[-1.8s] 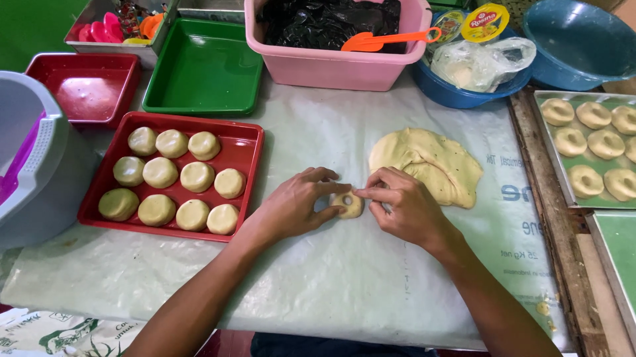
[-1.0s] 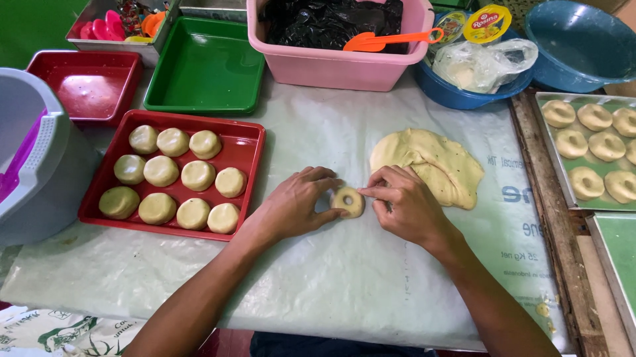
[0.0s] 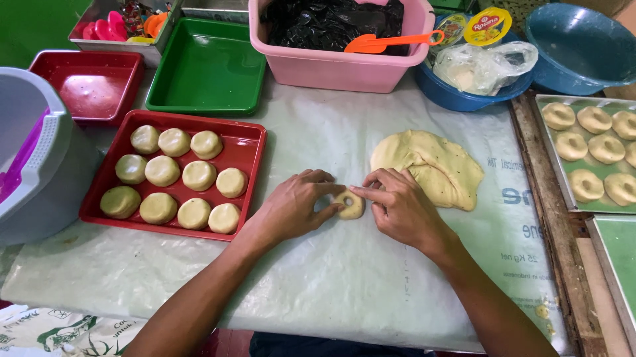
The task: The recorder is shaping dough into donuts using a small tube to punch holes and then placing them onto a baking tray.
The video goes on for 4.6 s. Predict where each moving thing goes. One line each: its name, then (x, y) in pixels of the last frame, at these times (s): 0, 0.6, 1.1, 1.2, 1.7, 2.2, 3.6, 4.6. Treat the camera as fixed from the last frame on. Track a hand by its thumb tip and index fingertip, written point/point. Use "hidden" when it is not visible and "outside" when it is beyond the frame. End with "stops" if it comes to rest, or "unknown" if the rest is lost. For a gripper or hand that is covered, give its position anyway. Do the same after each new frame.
pale dough donut: (349, 204) (348, 205) (348, 205) (348, 206) (349, 206) (348, 204) (350, 207) (356, 179)
left hand: (336, 207)/(340, 193) (335, 202)/(334, 180) (336, 203)/(319, 208) (337, 202)/(320, 207) (336, 203)/(321, 206) (344, 202)/(334, 191) (338, 223)/(338, 209) (337, 175)/(345, 173)
right hand: (378, 199)/(355, 195) (372, 203)/(349, 195) (371, 203)/(349, 195) (368, 205)/(343, 192) (364, 208)/(341, 194) (362, 202)/(353, 195) (356, 211)/(350, 201) (363, 194)/(361, 165)

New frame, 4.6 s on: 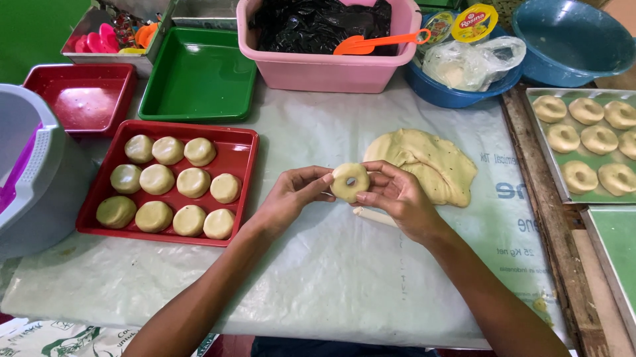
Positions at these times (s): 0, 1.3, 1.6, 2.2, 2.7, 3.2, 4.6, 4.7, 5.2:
pale dough donut: (350, 181) (617, 232) (607, 229) (576, 227) (576, 228) (592, 231) stops
pale round dough piece: (226, 187) (226, 187) (226, 187) (226, 187) (226, 187) (226, 187) (222, 196) (223, 197) (222, 203)
left hand: (332, 177)/(340, 175) (614, 308)/outside (627, 304)/outside (629, 309)/(628, 305) (611, 296)/(618, 298) (517, 298)/(527, 296) (329, 227)/(328, 229) (336, 229)/(329, 234) (329, 229)/(326, 232)
right hand: (358, 196)/(355, 167) outside outside (633, 230)/(632, 218) outside (534, 218)/(538, 219) (211, 210)/(214, 190) (207, 209)/(216, 193) (215, 210)/(214, 197)

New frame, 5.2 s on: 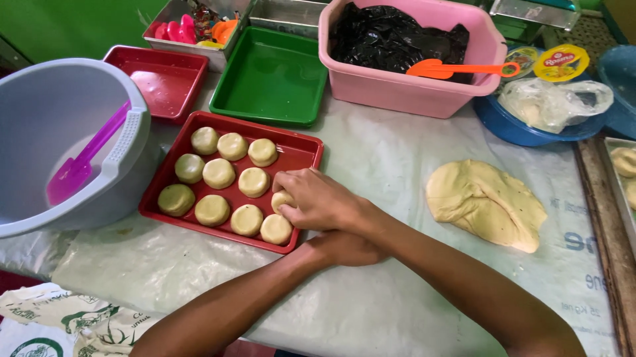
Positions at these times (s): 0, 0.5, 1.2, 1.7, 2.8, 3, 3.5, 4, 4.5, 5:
pale round dough piece: (283, 202) (357, 173) (403, 204) (409, 214) (403, 226) stops
small white tube: (435, 248) (435, 248) (435, 248) (429, 236) (399, 211) stops
left hand: (386, 246)/(379, 248) (396, 236)/(382, 235) (396, 201)/(394, 185) (400, 232)/(408, 193) (399, 247)/(396, 215) (398, 247)/(396, 215) (408, 234)/(401, 214) (402, 227)/(399, 216) (399, 228)/(396, 217) (399, 250)/(404, 200)
right hand: (285, 210)/(284, 197) (347, 177)/(352, 147) (417, 204)/(412, 184) (434, 248)/(434, 237) (412, 217)/(411, 197) (413, 218)/(410, 198) (409, 221)/(408, 203) (413, 217)/(404, 206) (411, 218)/(404, 213) (412, 215)/(406, 208)

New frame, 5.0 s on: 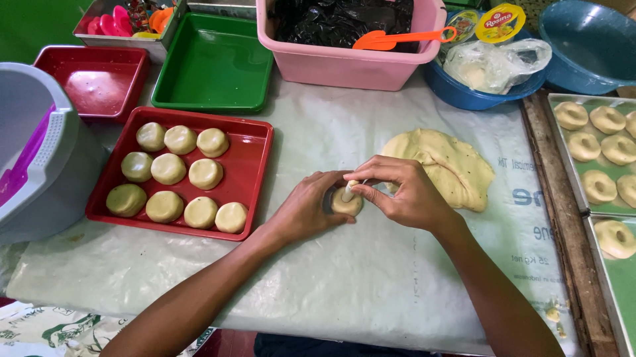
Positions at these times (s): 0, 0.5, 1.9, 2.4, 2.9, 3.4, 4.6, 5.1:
small white tube: (350, 190) (348, 190) (349, 194) (352, 191) (350, 190) hidden (348, 189) (364, 179)
left hand: (351, 225)/(353, 176) (349, 225)/(351, 179) (351, 217)/(352, 182) (351, 220)/(349, 189) (352, 220)/(345, 191) (350, 220)/(354, 180) stops
right hand: (353, 189)/(348, 182) (351, 185)/(345, 181) (347, 196)/(339, 188) (348, 188)/(338, 182) (354, 180)/(341, 178) (348, 200)/(337, 200) (339, 196)/(346, 188) (368, 171)/(367, 160)

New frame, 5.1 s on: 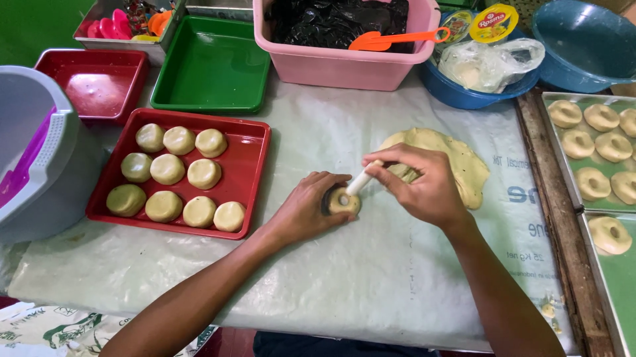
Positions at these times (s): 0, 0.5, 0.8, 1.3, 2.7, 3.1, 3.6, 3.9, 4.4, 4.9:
pale round dough piece: (344, 202) (346, 202) (346, 203) (346, 203) (342, 193) (339, 187) (344, 175) (344, 172) stops
small white tube: (362, 178) (389, 209) (383, 224) stops
left hand: (348, 220)/(349, 180) (353, 229)/(337, 181) (347, 217)/(342, 190) (338, 204)/(342, 182) (343, 188)/(336, 174) (337, 180)/(331, 172) (343, 197)/(335, 171) (342, 194)/(330, 164) (341, 189)/(328, 158) (344, 191)/(331, 158)
right hand: (367, 171)/(365, 160) (380, 193)/(379, 188) (372, 194)/(372, 188) (354, 205)/(357, 197) (346, 211)/(341, 178) (346, 202)/(344, 178) (345, 185)/(347, 157) (346, 183)/(352, 157) (360, 164)/(351, 151) (368, 155)/(349, 150)

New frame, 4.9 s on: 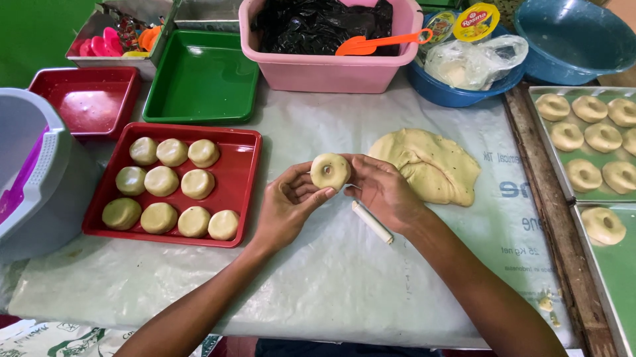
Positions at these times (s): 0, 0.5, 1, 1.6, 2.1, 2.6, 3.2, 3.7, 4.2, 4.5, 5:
pale round dough piece: (330, 172) (335, 175) (332, 171) (479, 156) outside outside outside outside stops
left hand: (332, 194)/(319, 162) (334, 196)/(326, 162) (334, 192)/(321, 159) (489, 181)/(479, 127) outside outside (631, 249)/outside outside (560, 253)/(585, 218) (476, 276)/(495, 247) (345, 247)/(355, 234)
right hand: (355, 158)/(337, 153) (357, 166)/(338, 153) (357, 159)/(344, 155) (494, 168)/(490, 143) outside outside outside outside outside outside (431, 205)/(413, 184)

